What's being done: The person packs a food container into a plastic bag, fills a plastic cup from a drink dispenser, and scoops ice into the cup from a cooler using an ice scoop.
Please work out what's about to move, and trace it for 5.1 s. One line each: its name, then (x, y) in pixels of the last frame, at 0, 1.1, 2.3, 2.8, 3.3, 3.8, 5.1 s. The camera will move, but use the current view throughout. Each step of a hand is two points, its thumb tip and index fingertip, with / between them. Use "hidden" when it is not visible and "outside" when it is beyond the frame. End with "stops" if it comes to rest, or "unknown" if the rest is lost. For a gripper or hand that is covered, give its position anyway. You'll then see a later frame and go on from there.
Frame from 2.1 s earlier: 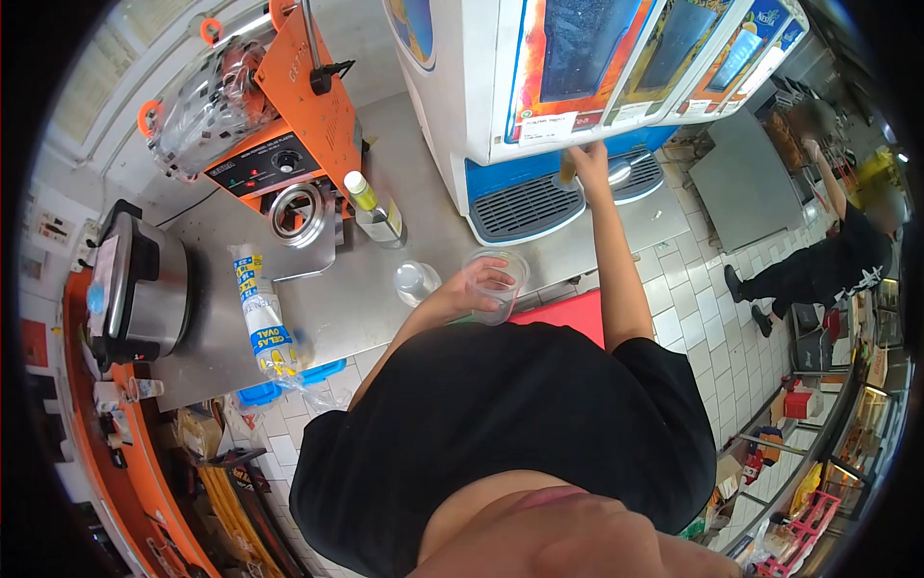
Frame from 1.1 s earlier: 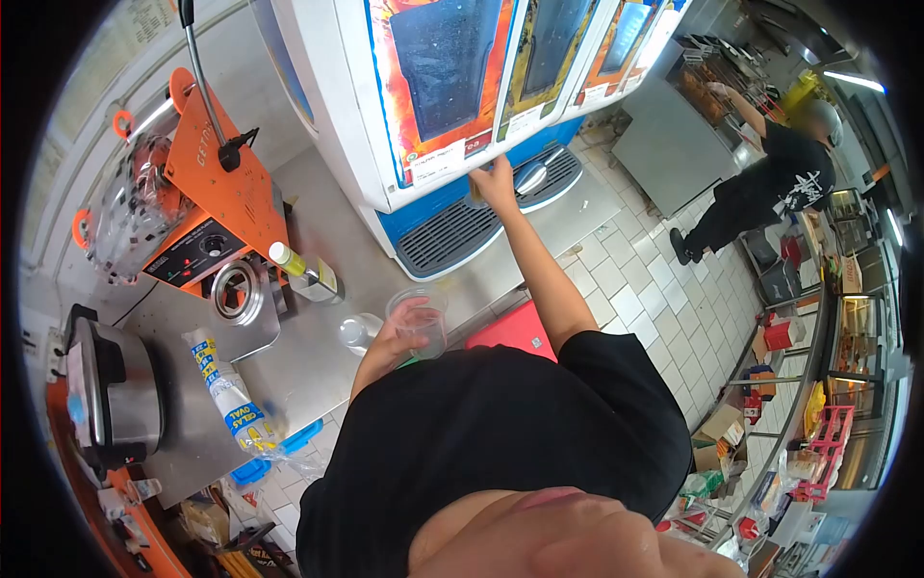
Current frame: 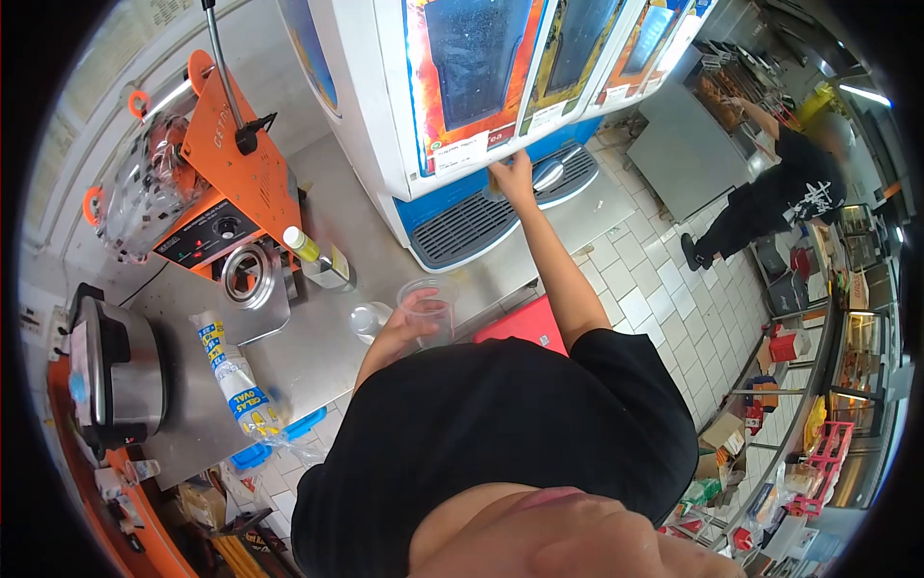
clear plastic cup: (427, 311) (422, 310) (446, 260) (456, 227) (474, 212) (487, 213) (453, 232)
left hand: (436, 329)/(437, 292) (434, 323)/(431, 292) (465, 282)/(443, 246) (474, 248)/(438, 209) (491, 234)/(457, 193) (503, 236)/(471, 196) (471, 252)/(440, 215)
right hand: (483, 157)/(498, 139) (482, 159)/(496, 143) (481, 158)/(499, 142) (481, 161)/(498, 147) (503, 198)/(502, 163) (514, 194)/(494, 185) (483, 163)/(499, 146)

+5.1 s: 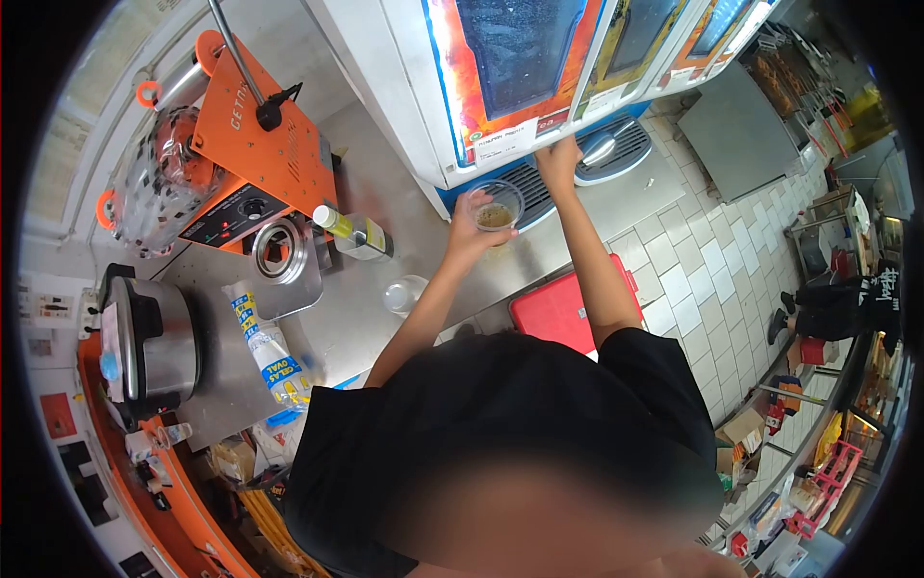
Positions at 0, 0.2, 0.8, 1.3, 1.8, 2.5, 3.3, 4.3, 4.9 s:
clear plastic cup: (495, 211) (495, 216) (501, 229) (532, 242) (505, 258) (564, 339) (586, 379) (555, 326) (542, 326)
small clear measuring cup: hidden hidden (553, 173) (556, 219) (569, 187) (502, 171) hidden hidden hidden
red cooler lid: (569, 311) (569, 311) (569, 311) (569, 311) (569, 311) (569, 311) (603, 294) (574, 260) (574, 260)
metal ice scoop: hidden hidden hidden hidden hidden hidden hidden (581, 316) (555, 304)
left hand: (514, 233)/(481, 191) (514, 241)/(481, 195) (516, 257)/(490, 210) (539, 274)/(523, 212) (525, 288)/(493, 228) (570, 363)/(559, 322) (583, 397)/(590, 366) (557, 342)/(551, 313) (543, 344)/(540, 314)
right hand: (530, 137)/(548, 119) (531, 140)/(550, 120) (534, 155)/(566, 130) (555, 239)/(533, 222) (547, 201)/(577, 172) (601, 353)/(600, 358) (616, 328)/(598, 319) (584, 325)/(582, 328) (562, 313)/(562, 313)

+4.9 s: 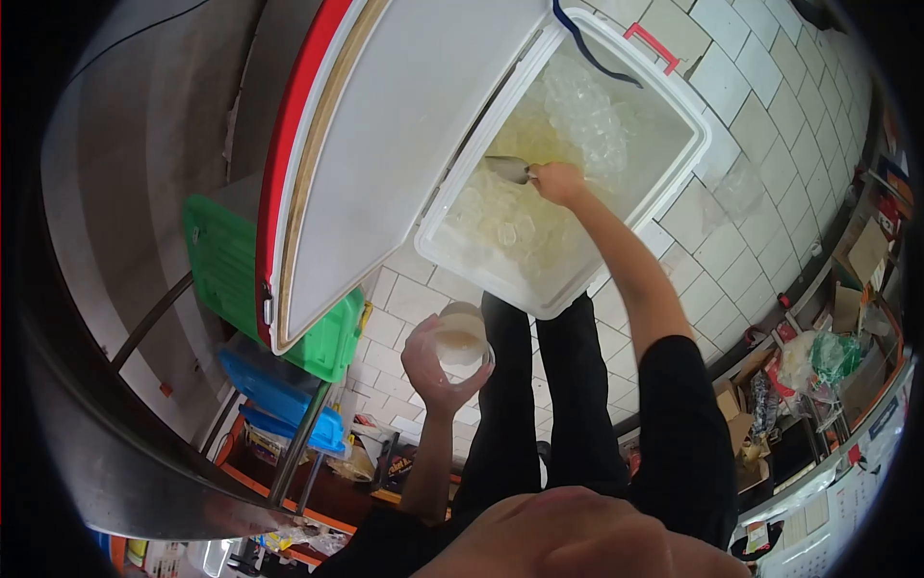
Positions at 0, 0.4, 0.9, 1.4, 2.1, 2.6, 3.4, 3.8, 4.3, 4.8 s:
clear plastic cup: (461, 338) (463, 339) (466, 339) (459, 344) (473, 336) (471, 285) (476, 208) (464, 265) (471, 281) (476, 277)
metal ice scoop: (513, 169) (532, 171) (558, 158) (536, 149) (502, 190) (513, 207) (567, 185) (536, 149) (506, 155) (531, 152)
right hand: (536, 181)/(538, 178) (546, 188)/(549, 183) (553, 174)/(555, 175) (540, 163)/(550, 170) (523, 199)/(532, 195) (543, 215)/(545, 214) (584, 193)/(586, 192) (544, 155)/(552, 151) (518, 162)/(529, 170) (536, 158)/(548, 153)

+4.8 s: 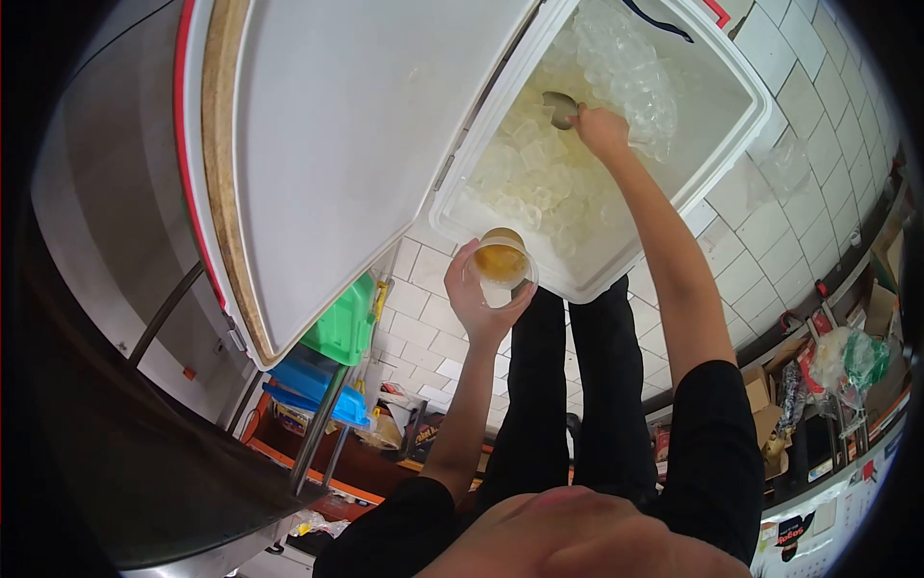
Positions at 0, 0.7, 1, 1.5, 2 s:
clear plastic cup: (500, 263) (493, 266) (494, 246) (527, 198) (544, 203)
metal ice scoop: (563, 111) (525, 162) (540, 186) (591, 213) (619, 226)
left hand: (532, 285)/(469, 249) (526, 286)/(461, 252) (523, 265)/(464, 232) (559, 215)/(511, 173) (576, 228)/(526, 176)
right hand: (569, 119)/(583, 113) (560, 161)/(552, 150) (581, 194)/(573, 173) (627, 243)/(632, 205) (649, 264)/(664, 232)

